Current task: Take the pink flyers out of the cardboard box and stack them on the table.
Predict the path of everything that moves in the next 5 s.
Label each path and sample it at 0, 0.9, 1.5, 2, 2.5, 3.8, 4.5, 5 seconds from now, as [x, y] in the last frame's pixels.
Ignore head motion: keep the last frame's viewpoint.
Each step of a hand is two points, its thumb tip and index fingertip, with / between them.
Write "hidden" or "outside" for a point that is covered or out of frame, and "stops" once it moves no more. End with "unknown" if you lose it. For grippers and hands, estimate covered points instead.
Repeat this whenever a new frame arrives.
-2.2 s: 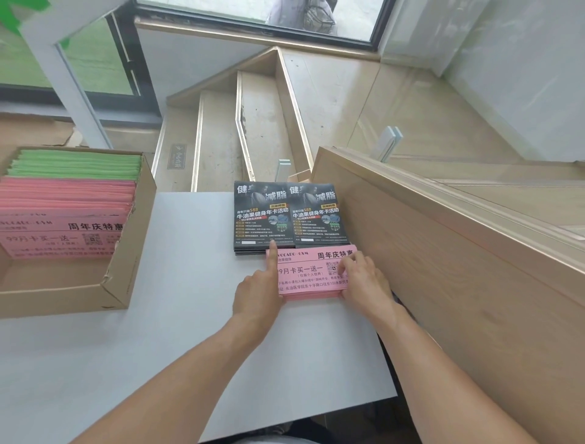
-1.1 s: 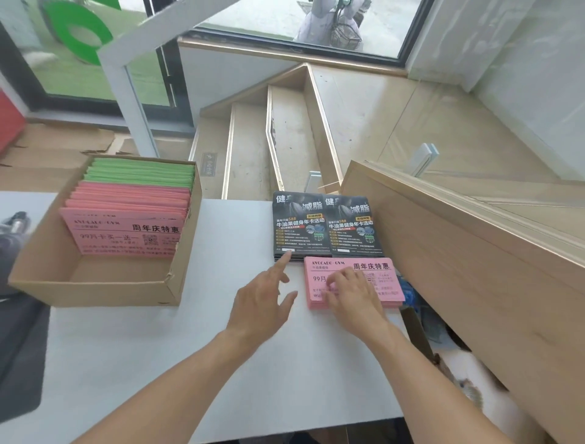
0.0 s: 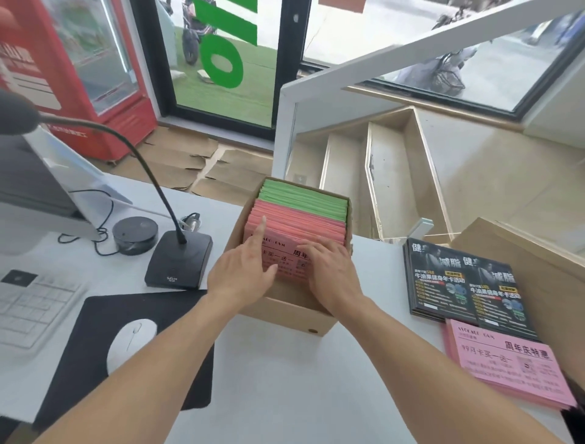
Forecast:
stack of pink flyers: [287, 256] [283, 258] [294, 259] [465, 375] [484, 422] [522, 443] [524, 437] [529, 440]
left hand: [278, 261]/[261, 210] [277, 261]/[256, 208] [281, 241]/[227, 190] [434, 363]/[442, 354] [458, 412]/[462, 379] outside/[458, 375] outside/[490, 387] [485, 443]/[495, 389]
right hand: [316, 265]/[299, 244] [305, 259]/[294, 246] [331, 260]/[314, 211] [516, 380]/[489, 326] outside/[522, 400] outside outside/[568, 433] outside/[569, 431]

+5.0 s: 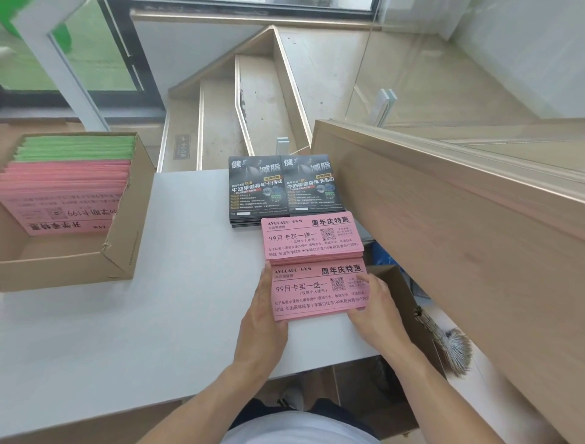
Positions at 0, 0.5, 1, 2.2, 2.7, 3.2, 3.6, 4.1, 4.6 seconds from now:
stack of pink flyers: [62, 211] [62, 211] [62, 211] [54, 209] [17, 203] [150, 293] [169, 325] [170, 325] [180, 325]
left hand: [281, 308]/[267, 261] [270, 303]/[236, 252] [71, 254]/[20, 217] [33, 215]/outside outside [108, 295]/[52, 240] [134, 318]/[119, 296] [123, 326]/[109, 300] [129, 328]/[123, 309]
right hand: [346, 304]/[358, 272] [315, 286]/[315, 251] [127, 247]/[109, 225] [99, 214]/[68, 194] [64, 198]/[11, 161] [190, 275]/[158, 246] [196, 310]/[187, 273] [196, 316]/[194, 285] [218, 269]/[216, 257]

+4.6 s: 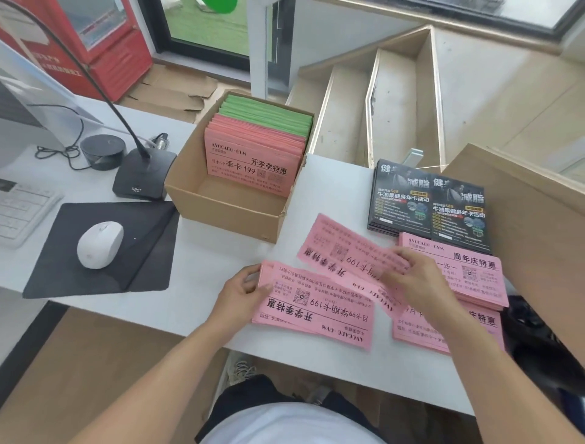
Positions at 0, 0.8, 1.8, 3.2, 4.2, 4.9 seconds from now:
stack of pink flyers: [315, 304] [310, 312] [318, 311] [303, 301] [312, 293] [311, 305]
left hand: [271, 287]/[266, 268] [287, 302]/[272, 258] [286, 306]/[274, 265] [277, 292]/[264, 267] [271, 295]/[247, 245] [279, 312]/[252, 252]
right hand: [373, 271]/[375, 259] [341, 324]/[337, 273] [335, 296]/[336, 290] [315, 298]/[310, 263] [350, 278]/[398, 234] [331, 310]/[334, 243]

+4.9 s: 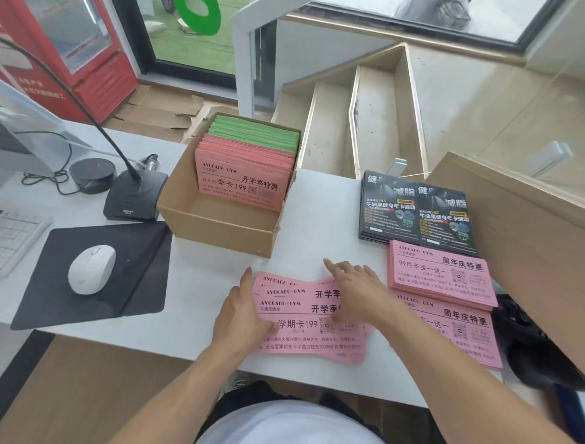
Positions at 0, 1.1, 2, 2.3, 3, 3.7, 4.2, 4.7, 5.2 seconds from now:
stack of pink flyers: [309, 318] [287, 294] [282, 278] [279, 279] [319, 290] [434, 329] [441, 327] stops
left hand: [277, 327]/[247, 268] [260, 295]/[254, 265] [261, 288]/[247, 250] [264, 288]/[244, 247] [297, 287]/[287, 249] [401, 311]/[381, 268] [431, 349]/[406, 293] [435, 340]/[408, 291] [424, 341]/[403, 296]
right hand: [329, 321]/[328, 255] [332, 290]/[316, 257] [314, 289]/[326, 242] [316, 264]/[326, 240] [361, 291]/[376, 251] [478, 330]/[497, 293] [467, 353]/[482, 323] [461, 350]/[484, 325] [455, 354]/[479, 324]

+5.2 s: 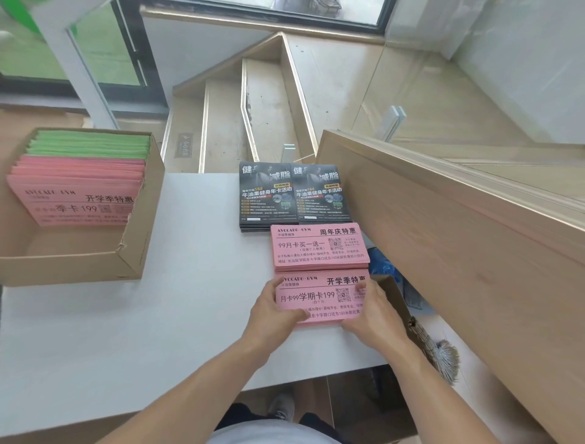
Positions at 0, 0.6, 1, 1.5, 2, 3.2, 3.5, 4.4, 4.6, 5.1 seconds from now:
stack of pink flyers: [76, 202] [76, 202] [76, 202] [76, 202] [67, 206] [202, 311] [207, 313] [320, 301] [314, 300] [324, 294]
left hand: [304, 316]/[284, 278] [220, 276]/[213, 253] outside [39, 213]/[7, 166] [34, 211]/outside [169, 306]/[173, 286] [170, 308]/[171, 281] [288, 280]/[273, 245] [290, 289]/[263, 250] [311, 317]/[287, 273]
right hand: [340, 317]/[357, 283] [249, 285]/[249, 259] [106, 233]/[86, 206] [107, 208]/[91, 176] [109, 203]/[95, 184] [241, 307]/[211, 289] [249, 314]/[228, 287] [355, 279]/[352, 247] [351, 279]/[346, 252] [352, 291]/[353, 266]

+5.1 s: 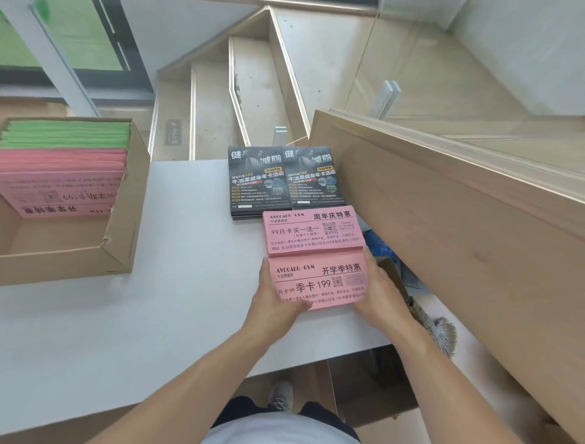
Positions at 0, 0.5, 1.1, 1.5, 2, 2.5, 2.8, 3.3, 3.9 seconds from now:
stack of pink flyers: [319, 279] [317, 278] [313, 279] [315, 265] stops
left hand: [306, 303]/[281, 261] [303, 316]/[278, 248] [297, 296]/[273, 242] [230, 289]/[207, 249] [16, 239]/outside [14, 205]/outside [14, 205]/outside [8, 204]/outside [14, 205]/outside
right hand: [347, 275]/[348, 251] [338, 287]/[345, 253] [337, 293]/[341, 248] [274, 270]/[264, 241] [88, 218]/[63, 203] [89, 204]/[62, 178] [93, 206]/[61, 177] [84, 204]/[69, 181] [85, 208]/[72, 186]

